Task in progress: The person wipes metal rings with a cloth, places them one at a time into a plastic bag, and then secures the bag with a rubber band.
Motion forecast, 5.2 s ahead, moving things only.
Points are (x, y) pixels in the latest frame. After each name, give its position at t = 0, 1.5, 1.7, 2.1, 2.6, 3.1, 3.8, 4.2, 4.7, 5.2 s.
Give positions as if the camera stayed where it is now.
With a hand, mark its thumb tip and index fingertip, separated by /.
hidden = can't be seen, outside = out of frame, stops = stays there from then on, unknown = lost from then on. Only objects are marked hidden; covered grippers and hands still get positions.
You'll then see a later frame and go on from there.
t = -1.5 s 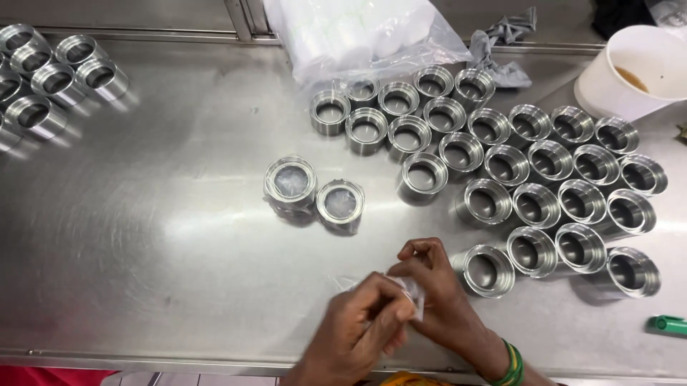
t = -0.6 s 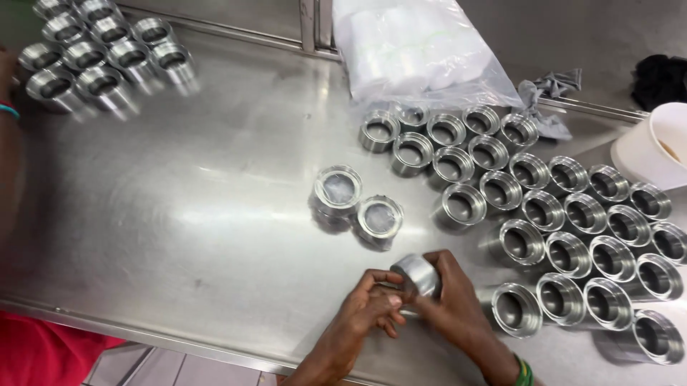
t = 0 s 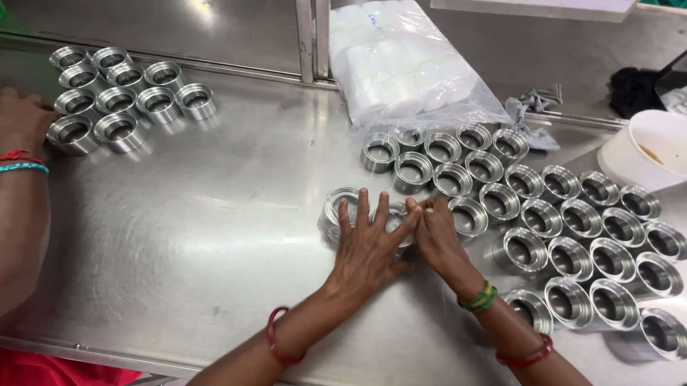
bagged metal ring: (399, 218) (247, 81) (260, 86) (260, 86) (260, 86) (260, 86) (260, 86) (260, 86) hidden hidden
bagged metal ring: (397, 238) (254, 101) (263, 109) (263, 109) (263, 109) (263, 109) (263, 109) (263, 109) hidden hidden
stack of two bagged metal rings: (342, 214) (210, 96) (220, 99) (220, 99) (220, 99) (220, 99) (220, 99) (220, 99) (220, 99) hidden
large clear plastic supply bag: (403, 70) (403, 70) (403, 70) (403, 70) (393, 71) (393, 78) (372, 68) (368, 66) (367, 66) (376, 58)
bundle of small plastic bags: hidden hidden hidden hidden hidden hidden hidden (357, 86) (348, 93) (395, 133)
left hand: (411, 269)/(419, 207) (288, 121)/(269, 92) (366, 151)/(345, 117) (365, 138)/(357, 137) (362, 130)/(355, 133) (361, 133)/(356, 133) (340, 128)/(334, 123) (344, 135)/(336, 129) (342, 146)/(330, 118) (352, 147)/(340, 120)

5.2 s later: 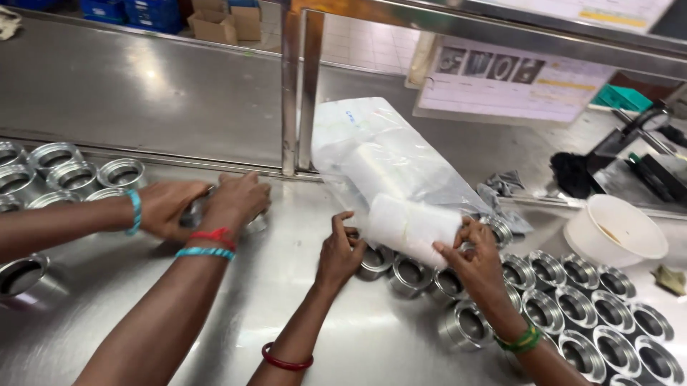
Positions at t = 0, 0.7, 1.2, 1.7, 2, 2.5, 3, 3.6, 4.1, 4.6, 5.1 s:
large clear plastic supply bag: (392, 161) (447, 191) stops
bundle of small plastic bags: (414, 228) (435, 303) outside outside outside outside outside outside outside outside outside
green rubber band: (406, 227) (394, 289) outside outside outside outside hidden hidden (228, 200) stops
left hand: (365, 241)/(350, 214) (366, 257)/(351, 238) outside outside outside outside outside (341, 275)/(337, 270) (390, 314)/(382, 302) outside outside
right hand: (443, 239)/(459, 240) (445, 331)/(463, 283) outside outside outside outside outside outside outside outside outside

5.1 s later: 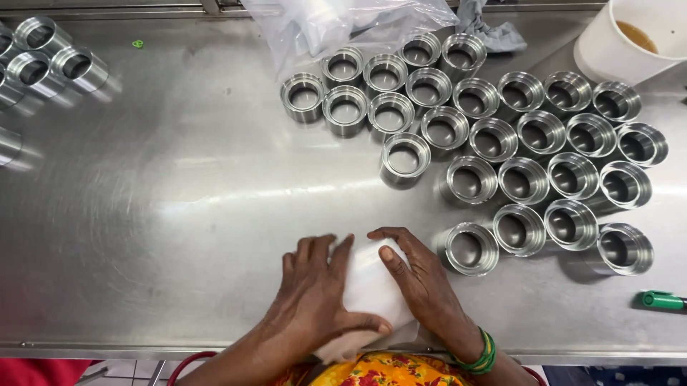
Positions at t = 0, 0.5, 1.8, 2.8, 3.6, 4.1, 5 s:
bundle of small plastic bags: (372, 295) (361, 300) (370, 286) (346, 292) (349, 301) (261, 188) (186, 56)
left hand: (387, 336)/(342, 240) (377, 326)/(336, 265) (375, 350)/(380, 337) (276, 297)/(274, 274) (299, 306)/(289, 277) (201, 197)/(185, 177) (175, 104)/(168, 89)
right hand: (383, 249)/(371, 241) (381, 260)/(371, 232) (423, 278)/(399, 254) (445, 236)/(376, 262) (372, 304)/(382, 261) (262, 175)/(270, 137) (193, 39)/outside

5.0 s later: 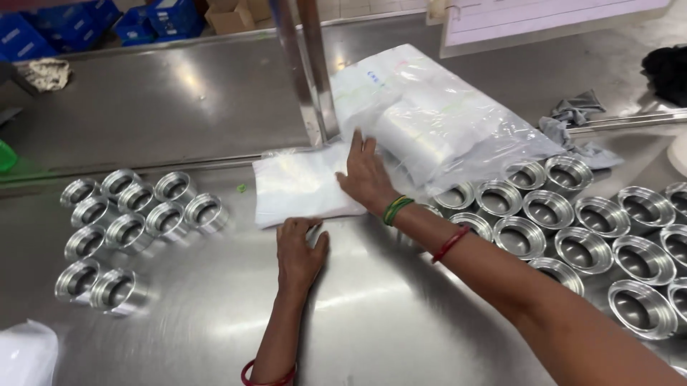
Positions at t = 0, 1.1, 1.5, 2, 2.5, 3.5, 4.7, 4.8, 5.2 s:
thin stack of small plastic bags: hidden hidden (449, 248) (571, 370) outside outside outside stops
left hand: (324, 236)/(317, 223) (330, 233)/(318, 220) (343, 231)/(353, 214) (519, 356)/(492, 347) outside outside outside outside outside
right hand: (335, 178)/(359, 137) (309, 188)/(299, 165) (464, 229)/(458, 202) (619, 359)/(590, 330) outside outside/(605, 366) outside outside outside

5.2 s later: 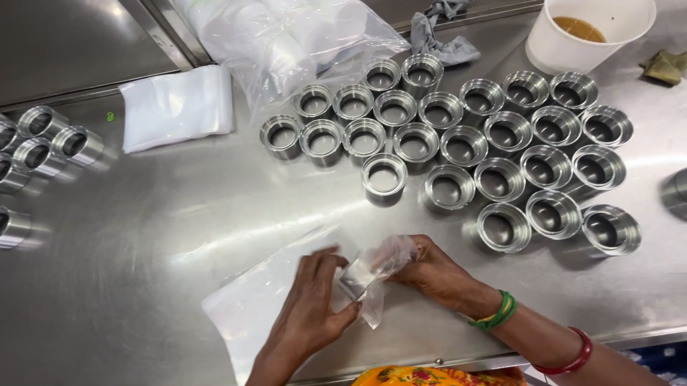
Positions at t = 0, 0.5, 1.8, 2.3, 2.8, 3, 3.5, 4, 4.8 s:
threaded metal ring: (357, 279) (378, 253) (262, 315) stops
threaded metal ring: (383, 177) (383, 177) (390, 228) (379, 285) (358, 272) (385, 260) (376, 233) (404, 243) (343, 193)
threaded metal ring: (450, 188) (450, 188) (450, 188) (450, 188) (450, 188) (450, 188) (450, 188) (450, 188) (432, 232)
small clear plastic bag: (376, 273) (377, 255) (262, 315) stops
small clear plastic bag: hidden hidden (336, 276) (337, 278) (350, 288) (382, 282) (387, 248) (402, 248) (343, 193)
left hand: (360, 304)/(346, 263) (390, 267)/(368, 247) (358, 304)/(359, 299) (359, 291)/(358, 296) (345, 255)/(341, 269) (380, 270)/(376, 266) (375, 249)/(358, 232) (405, 313)/(386, 268) (381, 291)/(368, 293)
right hand: (384, 278)/(375, 263) (384, 294)/(386, 244) (381, 258)/(371, 199) (374, 304)/(365, 242) (356, 295)/(353, 237) (375, 280)/(368, 241) (408, 266)/(384, 251) (385, 232)/(404, 191) (413, 278)/(408, 210)

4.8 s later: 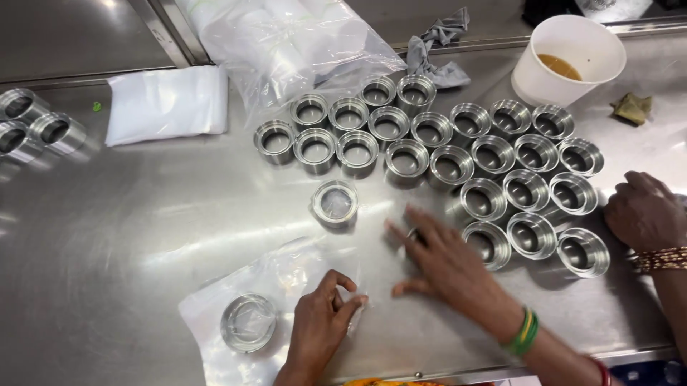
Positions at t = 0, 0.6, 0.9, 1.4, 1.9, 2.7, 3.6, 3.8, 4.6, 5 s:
threaded metal ring: (419, 242) (342, 288) (372, 282) (375, 253) (393, 247) (300, 213) stops
threaded metal ring: (407, 160) (407, 160) (407, 160) (407, 160) (407, 160) (405, 162) (349, 282) (352, 276) (351, 293) (329, 306)
small clear plastic bag: hidden (332, 310) (370, 289) (387, 269) (391, 253) (300, 213) stops
left hand: (364, 298)/(351, 300) (321, 281)/(315, 294) (358, 276)/(359, 286) (369, 276)/(357, 254) (400, 312)/(375, 260) (340, 298)/(337, 298) (316, 291)/(315, 295) (346, 298)/(327, 292) (320, 304)/(323, 310) (305, 292)/(303, 310)
right hand: (396, 287)/(396, 220) (342, 280)/(353, 249) (354, 307)/(348, 260) (385, 281)/(376, 273) (381, 253)/(392, 223) (377, 181)/(396, 124) (338, 294)/(333, 246) (340, 295)/(341, 243) (343, 319)/(343, 269) (327, 300)/(336, 263)

